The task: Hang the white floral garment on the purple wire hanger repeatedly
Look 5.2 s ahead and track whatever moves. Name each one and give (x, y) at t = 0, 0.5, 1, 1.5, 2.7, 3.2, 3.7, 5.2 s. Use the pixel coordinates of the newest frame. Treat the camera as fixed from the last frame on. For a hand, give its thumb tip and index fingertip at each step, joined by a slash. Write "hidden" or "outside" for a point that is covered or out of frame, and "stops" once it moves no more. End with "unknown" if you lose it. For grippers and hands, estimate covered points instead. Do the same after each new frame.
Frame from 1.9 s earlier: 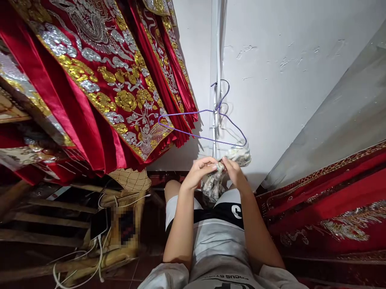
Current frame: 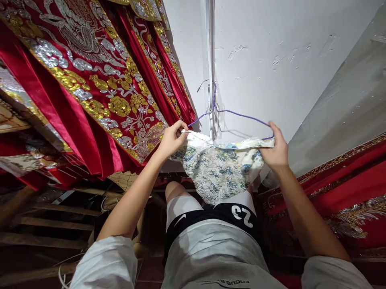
white floral garment: (222, 167) (227, 164) (242, 188) (171, 203) (207, 164) (212, 156) (210, 158) (207, 157)
purple wire hanger: (223, 124) (219, 122) (224, 139) (177, 160) (208, 127) (207, 122) (205, 120) (205, 120)
left hand: (186, 135)/(187, 132) (190, 126)/(188, 132) (222, 131)/(216, 133) (184, 129)/(170, 153) (182, 137)/(182, 130) (206, 151)/(201, 155) (210, 170)/(209, 168) (209, 179)/(210, 180)
right hand: (258, 144)/(267, 125) (245, 117)/(241, 127) (248, 164)/(237, 160) (202, 165)/(207, 135) (236, 143)/(240, 124) (233, 148)/(232, 127) (223, 159)/(221, 160) (207, 128)/(209, 135)

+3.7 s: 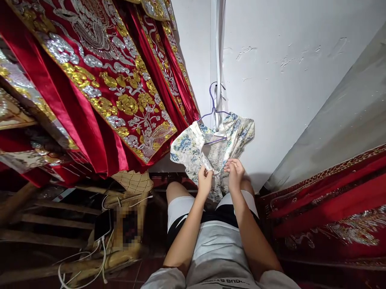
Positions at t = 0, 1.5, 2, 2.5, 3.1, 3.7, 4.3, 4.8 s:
white floral garment: (213, 159) (212, 159) (216, 159) (205, 160) (216, 183) (205, 178) (207, 169) (214, 171)
purple wire hanger: (214, 124) (214, 124) (214, 124) (214, 124) (214, 124) (214, 124) (214, 124) (224, 124)
left hand: (213, 171)/(213, 169) (213, 181)/(213, 181) (213, 130)/(214, 127) unknown
right hand: (227, 160)/(225, 161) (212, 129)/(214, 136) (216, 125)/(217, 135) (210, 159)/(211, 167) (217, 153)/(205, 168) (218, 146)/(214, 146) (220, 147)/(219, 151) (242, 142)/(250, 119)

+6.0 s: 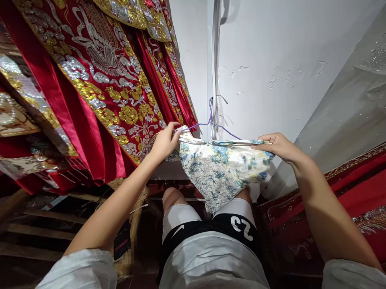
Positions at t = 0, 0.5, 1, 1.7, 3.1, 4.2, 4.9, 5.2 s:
white floral garment: (221, 169) (224, 168) (219, 161) (183, 194) (212, 163) (215, 166) (211, 166) (219, 171)
purple wire hanger: (215, 132) (213, 130) (200, 121) (195, 161) (215, 130) stops
left hand: (180, 132)/(181, 128) (192, 130)/(194, 135) (199, 125)/(198, 123) (199, 140)/(206, 148) (203, 186)/(200, 181) (208, 159)/(208, 150) (168, 159)/(170, 163) (195, 162)/(197, 165)

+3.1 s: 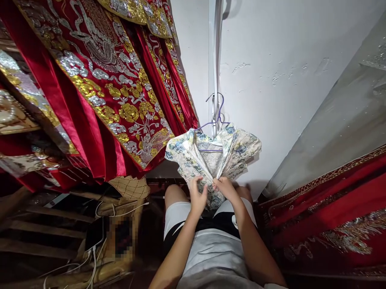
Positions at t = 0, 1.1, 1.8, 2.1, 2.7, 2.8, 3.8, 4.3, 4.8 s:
white floral garment: (212, 162) (216, 165) (212, 165) (220, 170) (223, 191) (221, 184) (215, 180) (227, 170) (244, 182)
purple wire hanger: (215, 132) (215, 132) (215, 132) (215, 132) (215, 132) (215, 132) (229, 138) (224, 133) (232, 136)
left hand: (204, 185)/(201, 180) (209, 158)/(208, 149) (168, 158)/(170, 162) (196, 162)/(198, 164) (215, 181)/(216, 184) (208, 188)/(206, 191) (186, 141)/(196, 134) (180, 133)/(179, 128) (208, 137)/(209, 121)
right hand: (213, 182)/(214, 190) (219, 136)/(219, 146) (220, 171)/(220, 176) (219, 184)/(224, 190) (219, 172)/(220, 169) (224, 154)/(223, 150) (240, 156)/(247, 145) unknown

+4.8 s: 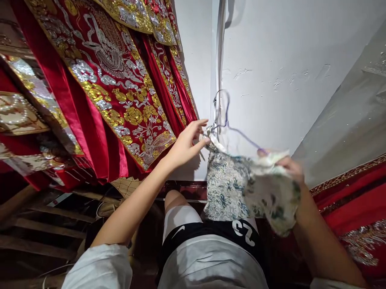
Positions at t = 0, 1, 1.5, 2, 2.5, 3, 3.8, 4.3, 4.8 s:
white floral garment: (244, 186) (194, 174) (206, 171) (202, 169) (213, 166) (208, 165) (210, 163) (215, 172) (219, 195)
purple wire hanger: (232, 140) (202, 138) (213, 138) (213, 134) stops
right hand: (265, 157)/(263, 163) (230, 146)/(225, 127) (237, 156)/(241, 136) (213, 176)/(216, 188) (207, 185)/(208, 194) (213, 135)/(213, 143) (213, 164)/(213, 171) (212, 179)/(215, 190) (212, 181)/(209, 179)

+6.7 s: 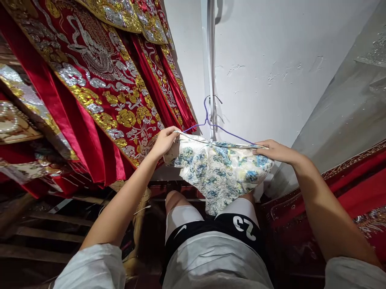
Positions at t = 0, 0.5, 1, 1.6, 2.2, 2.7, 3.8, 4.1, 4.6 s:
white floral garment: (221, 169) (228, 170) (222, 165) (227, 165) (195, 210) (213, 227) (207, 168) (207, 166) (214, 163)
purple wire hanger: (215, 135) (212, 134) (212, 130) (212, 128) (179, 171) (208, 183) (214, 134) stops
left hand: (179, 133)/(181, 136) (188, 130)/(186, 133) (176, 142)/(175, 140) (206, 130)/(206, 124) (188, 148)/(186, 147) (234, 170)/(219, 155) (194, 178)/(192, 176) (190, 179)/(187, 176) (215, 186)/(214, 187)
right hand: (251, 152)/(250, 153) (228, 123)/(239, 138) unknown

